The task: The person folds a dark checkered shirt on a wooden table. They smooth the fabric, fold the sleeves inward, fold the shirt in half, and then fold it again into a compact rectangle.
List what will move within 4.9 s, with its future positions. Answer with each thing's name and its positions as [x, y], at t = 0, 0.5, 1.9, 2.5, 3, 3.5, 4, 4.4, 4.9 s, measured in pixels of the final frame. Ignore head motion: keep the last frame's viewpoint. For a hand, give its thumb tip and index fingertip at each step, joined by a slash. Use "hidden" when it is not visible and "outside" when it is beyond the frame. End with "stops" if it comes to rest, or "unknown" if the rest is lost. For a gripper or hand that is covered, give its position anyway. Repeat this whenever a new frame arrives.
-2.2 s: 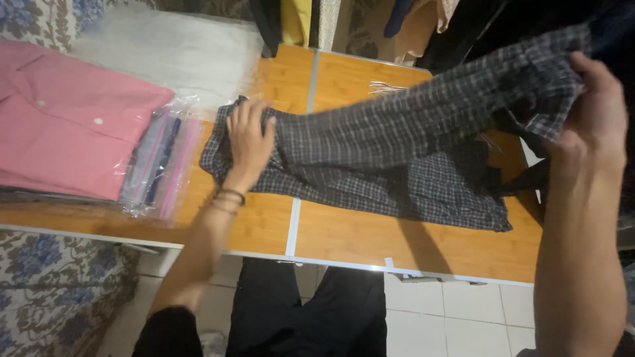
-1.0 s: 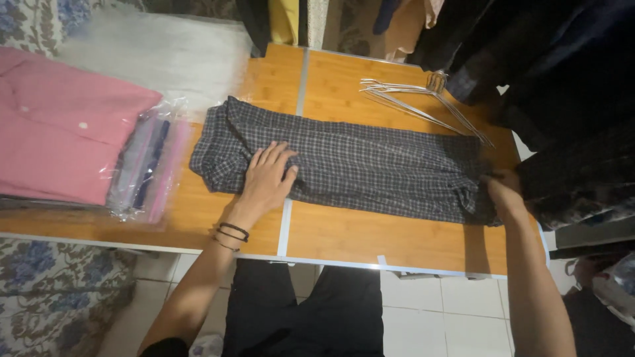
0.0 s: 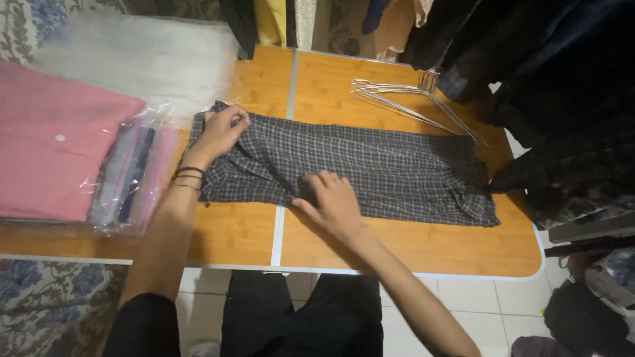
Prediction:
dark checkered shirt: [339, 167] [342, 172] [339, 169] [337, 170] [331, 169] [326, 173] [327, 164] [325, 165] [319, 163]
left hand: [248, 121]/[246, 122] [248, 118]/[246, 118] [330, 176]/[318, 145] [336, 183]/[337, 155] [467, 199]/[479, 191] [475, 173]/[508, 164] [462, 169]/[492, 161] [438, 153]/[455, 150] [413, 154]/[427, 153]
right hand: [298, 204]/[307, 181] [285, 190]/[287, 186] [434, 176]/[452, 157] [484, 176]/[491, 165] [501, 193]/[510, 195] [470, 204]/[497, 209] [475, 198]/[492, 188] [449, 199]/[459, 175] [419, 202]/[416, 181]

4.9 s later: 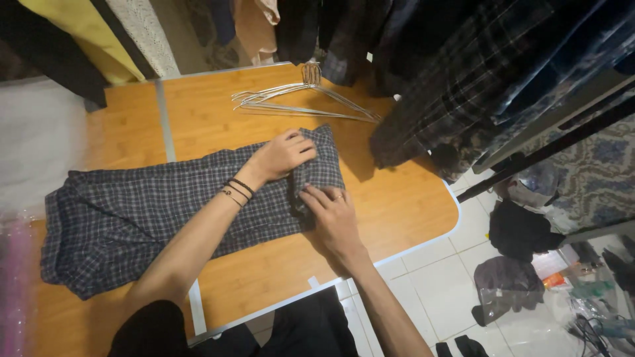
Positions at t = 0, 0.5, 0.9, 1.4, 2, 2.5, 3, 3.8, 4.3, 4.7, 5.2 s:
dark checkered shirt: [193, 208] [205, 215] [190, 213] [190, 214] [199, 213] [199, 208] [170, 215] [125, 229] [113, 230] [104, 232] [95, 247]
left hand: [300, 160]/[312, 155] [286, 160]/[305, 144] [308, 161]/[306, 144] [322, 178]/[316, 156] [329, 202]/[326, 191] [331, 208]/[319, 194] [254, 208]/[253, 187] [85, 263]/[94, 237] [62, 269]/[47, 266] [44, 277]/[9, 276] [84, 279]/[29, 262]
right hand: [316, 211]/[304, 192] [315, 225]/[309, 201] [323, 211]/[318, 185] [318, 219]/[314, 190] [322, 143]/[326, 142] [325, 157]/[321, 147] [273, 124]/[265, 122] [97, 184]/[104, 176] [47, 193]/[52, 169] [47, 190]/[53, 167] [28, 235]/[7, 204]

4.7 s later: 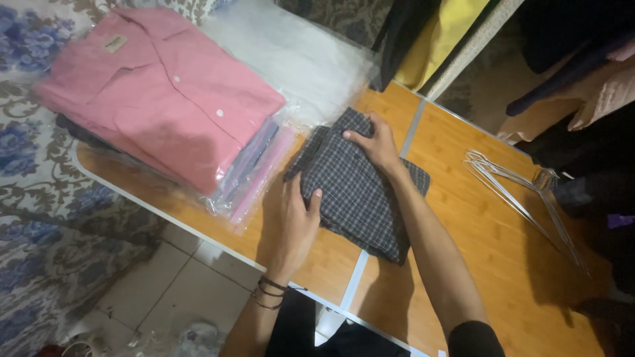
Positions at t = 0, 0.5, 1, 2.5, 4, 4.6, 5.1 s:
dark checkered shirt: [355, 190] [358, 200] [357, 197] [401, 229] [450, 280] [414, 274] [423, 279]
left hand: [319, 192]/[298, 173] [340, 216]/[329, 179] [323, 228]/[335, 190] [325, 218]/[353, 208] [416, 220]/[415, 223] [412, 218]/[402, 206] [417, 219]/[408, 192]
right hand: [345, 136]/[356, 124] [329, 158]/[333, 131] [332, 157]/[341, 130] [422, 291]/[411, 262] [539, 302]/[530, 271] [484, 256]/[475, 259] [498, 264]/[508, 258]

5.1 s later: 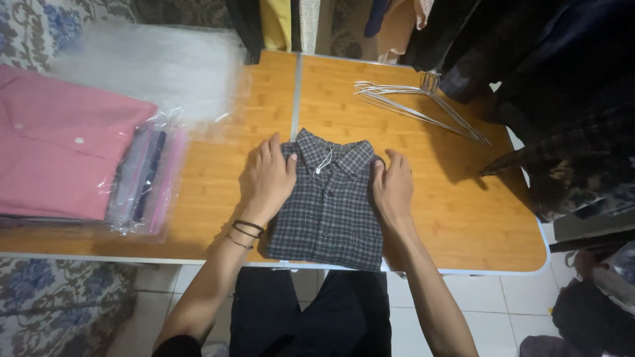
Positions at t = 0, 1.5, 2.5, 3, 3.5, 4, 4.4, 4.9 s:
left hand: [294, 156]/[279, 136] [317, 167]/[325, 162] [316, 165]/[320, 161] [301, 170]/[325, 142] [299, 170]/[317, 143] [315, 163]/[315, 161] [321, 161]/[319, 169] [323, 163]/[323, 170]
right hand: [379, 161]/[387, 153] [335, 173]/[332, 167] [332, 173]/[331, 167] [331, 174]/[331, 168] [332, 169]/[324, 150] [337, 168]/[336, 165] [328, 180]/[323, 173] [324, 175]/[328, 165]

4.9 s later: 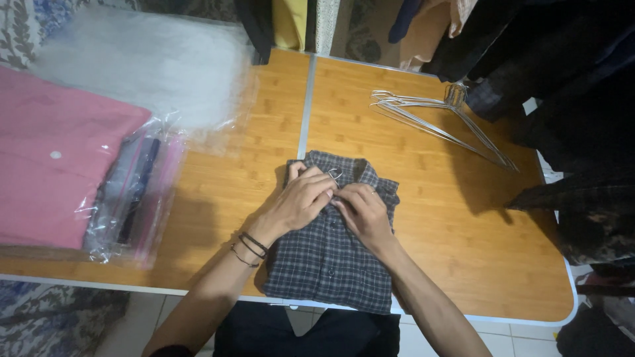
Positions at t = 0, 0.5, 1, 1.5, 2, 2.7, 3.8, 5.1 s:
left hand: [334, 191]/[332, 196] [332, 197]/[330, 197] [333, 198]/[335, 195] [334, 205]/[334, 194] [333, 202]/[334, 191] [337, 197]/[337, 168] [320, 258]/[301, 226] [273, 235]/[271, 234]
right hand: [333, 203]/[339, 194] [340, 199]/[341, 191] [342, 196]/[343, 186] [343, 197]/[344, 190] [342, 195]/[339, 188] [339, 192]/[355, 162] [345, 257]/[367, 227] [388, 252]/[391, 255]

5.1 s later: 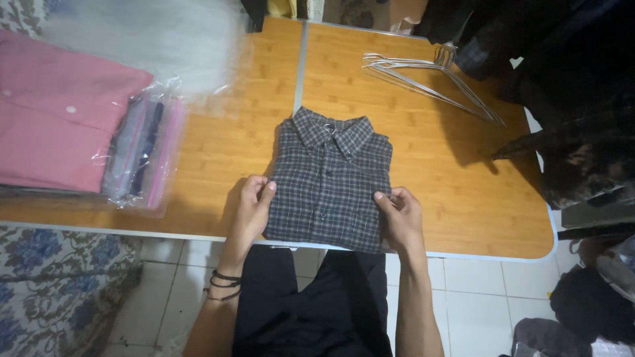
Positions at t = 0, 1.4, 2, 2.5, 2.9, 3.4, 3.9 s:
left hand: [274, 184]/[272, 184] [296, 161]/[278, 139] [314, 160]/[289, 137] [314, 160]/[289, 137] [292, 126]/[279, 112] [291, 117]/[290, 118] [309, 130]/[300, 104]
right hand: [378, 194]/[381, 197] [365, 160]/[385, 145] [382, 142]/[385, 141] [382, 140]/[385, 141] [387, 131]/[387, 130] [385, 134]/[385, 133] [382, 130]/[387, 119]

